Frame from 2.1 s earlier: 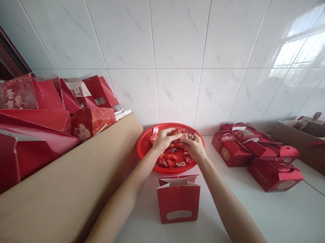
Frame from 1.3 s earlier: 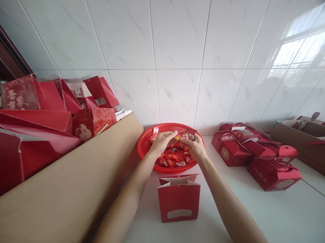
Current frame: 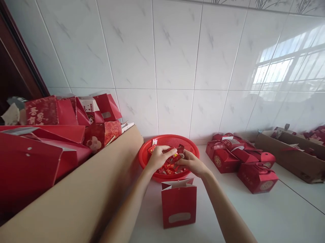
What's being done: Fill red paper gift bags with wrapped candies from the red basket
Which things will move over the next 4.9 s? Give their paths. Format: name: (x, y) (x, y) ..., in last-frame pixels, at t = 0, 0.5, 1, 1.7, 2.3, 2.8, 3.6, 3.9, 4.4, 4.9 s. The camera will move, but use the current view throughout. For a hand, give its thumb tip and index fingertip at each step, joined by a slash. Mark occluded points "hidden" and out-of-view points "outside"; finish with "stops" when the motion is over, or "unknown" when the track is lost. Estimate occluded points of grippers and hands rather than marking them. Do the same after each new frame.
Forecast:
handful of wrapped candies: (179, 153) (181, 152) (183, 153) (184, 151) (183, 153) (184, 152) (182, 149) (184, 148) stops
left hand: (178, 150)/(171, 158) (181, 150)/(177, 156) (183, 151)/(180, 158) (185, 152)/(184, 156) (184, 152)/(184, 155) (184, 150)/(183, 154) (184, 148)/(177, 154) (185, 146)/(176, 153) (179, 148)/(179, 145) (180, 149)/(180, 147)
right hand: (175, 162)/(175, 156) (179, 163)/(178, 155) (182, 164)/(178, 154) (181, 165)/(180, 155) (181, 164)/(179, 156) (181, 163)/(178, 154) (179, 153)/(178, 151) (178, 152)/(179, 149) stops

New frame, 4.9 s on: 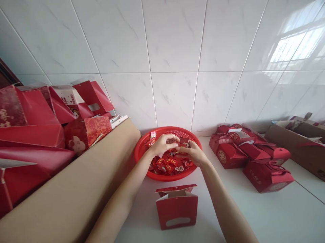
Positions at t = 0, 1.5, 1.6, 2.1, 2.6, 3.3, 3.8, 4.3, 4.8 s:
handful of wrapped candies: (183, 144) (195, 142) (195, 142) (195, 141) (194, 141) (191, 142) stops
left hand: (180, 146)/(180, 143) (173, 148)/(173, 144) (175, 146)/(175, 143) (188, 143)/(187, 141) (182, 133)/(181, 134) (181, 145)/(181, 135) (179, 142)/(177, 138) (177, 145)/(178, 139) (176, 140)/(175, 135)
right hand: (176, 149)/(179, 144) (192, 134)/(193, 136) (192, 134)/(193, 135) (193, 134)/(194, 135) (192, 136)/(192, 136) (184, 141)/(187, 138) (184, 140)/(187, 139) (185, 143)/(187, 140) (184, 138)/(186, 138)

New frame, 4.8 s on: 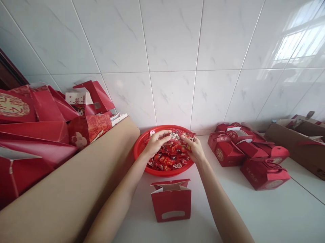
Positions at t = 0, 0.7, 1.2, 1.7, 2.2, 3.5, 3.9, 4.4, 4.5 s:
handful of wrapped candies: (187, 138) (183, 140) (182, 141) (185, 141) (186, 140) stops
left hand: (173, 137)/(172, 133) (178, 142)/(179, 141) (173, 139)/(174, 135) (166, 157)/(168, 155) (179, 159)/(180, 155) (169, 151)/(170, 151) unknown
right hand: (181, 135)/(183, 136) (182, 130)/(178, 138) (173, 142)/(177, 141) (180, 135)/(182, 138) (182, 135)/(185, 136) (184, 138)/(187, 136) stops

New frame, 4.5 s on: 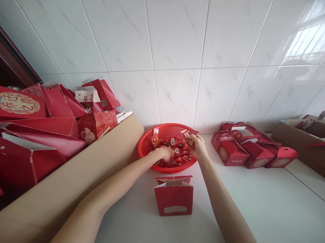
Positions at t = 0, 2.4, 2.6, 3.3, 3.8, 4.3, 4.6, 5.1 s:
handful of wrapped candies: (190, 138) (183, 140) stops
left hand: (165, 170)/(167, 166) (182, 140)/(180, 136) (179, 138)/(178, 136) (176, 139)/(176, 136) (177, 142)/(176, 138) (175, 143)/(175, 137) (173, 141)/(174, 138) (161, 157)/(166, 150)
right hand: (187, 136)/(190, 135) (179, 136)/(178, 139) (178, 141)/(179, 139) stops

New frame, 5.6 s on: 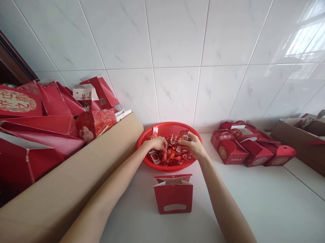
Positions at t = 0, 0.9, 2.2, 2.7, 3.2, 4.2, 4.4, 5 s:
handful of wrapped candies: (184, 138) (185, 136) (186, 135) (187, 135) (189, 134) (193, 134) stops
left hand: (166, 154)/(165, 151) (154, 164)/(158, 156) (169, 159)/(175, 157) (173, 158)/(176, 156) (171, 142)/(170, 144) (177, 145)/(178, 148) (177, 143)/(178, 145) (171, 139)/(174, 138)
right hand: (178, 141)/(180, 136) (179, 138)/(182, 135) (180, 137)/(184, 134) (181, 136)/(185, 134) (183, 135)/(187, 132) (191, 131)/(194, 132) stops

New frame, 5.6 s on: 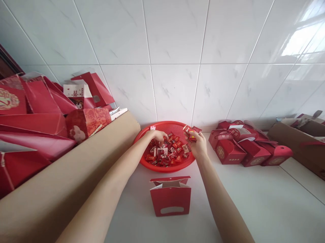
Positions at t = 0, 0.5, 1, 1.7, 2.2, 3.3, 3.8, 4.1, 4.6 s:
left hand: (160, 146)/(168, 141) (164, 145)/(164, 144) (165, 148)/(169, 140) (169, 145)/(170, 144) (168, 133)/(169, 132) (166, 143)/(163, 144) (163, 146)/(163, 141) (163, 143)/(163, 139) (167, 140)/(165, 133)
right hand: (189, 131)/(192, 131) (188, 132)/(192, 132) (188, 132)/(192, 132) (187, 132)/(191, 131) (187, 132)/(191, 131) (187, 132)/(191, 131) (187, 133)/(190, 132) (187, 133)/(190, 132) (183, 135)/(187, 131)

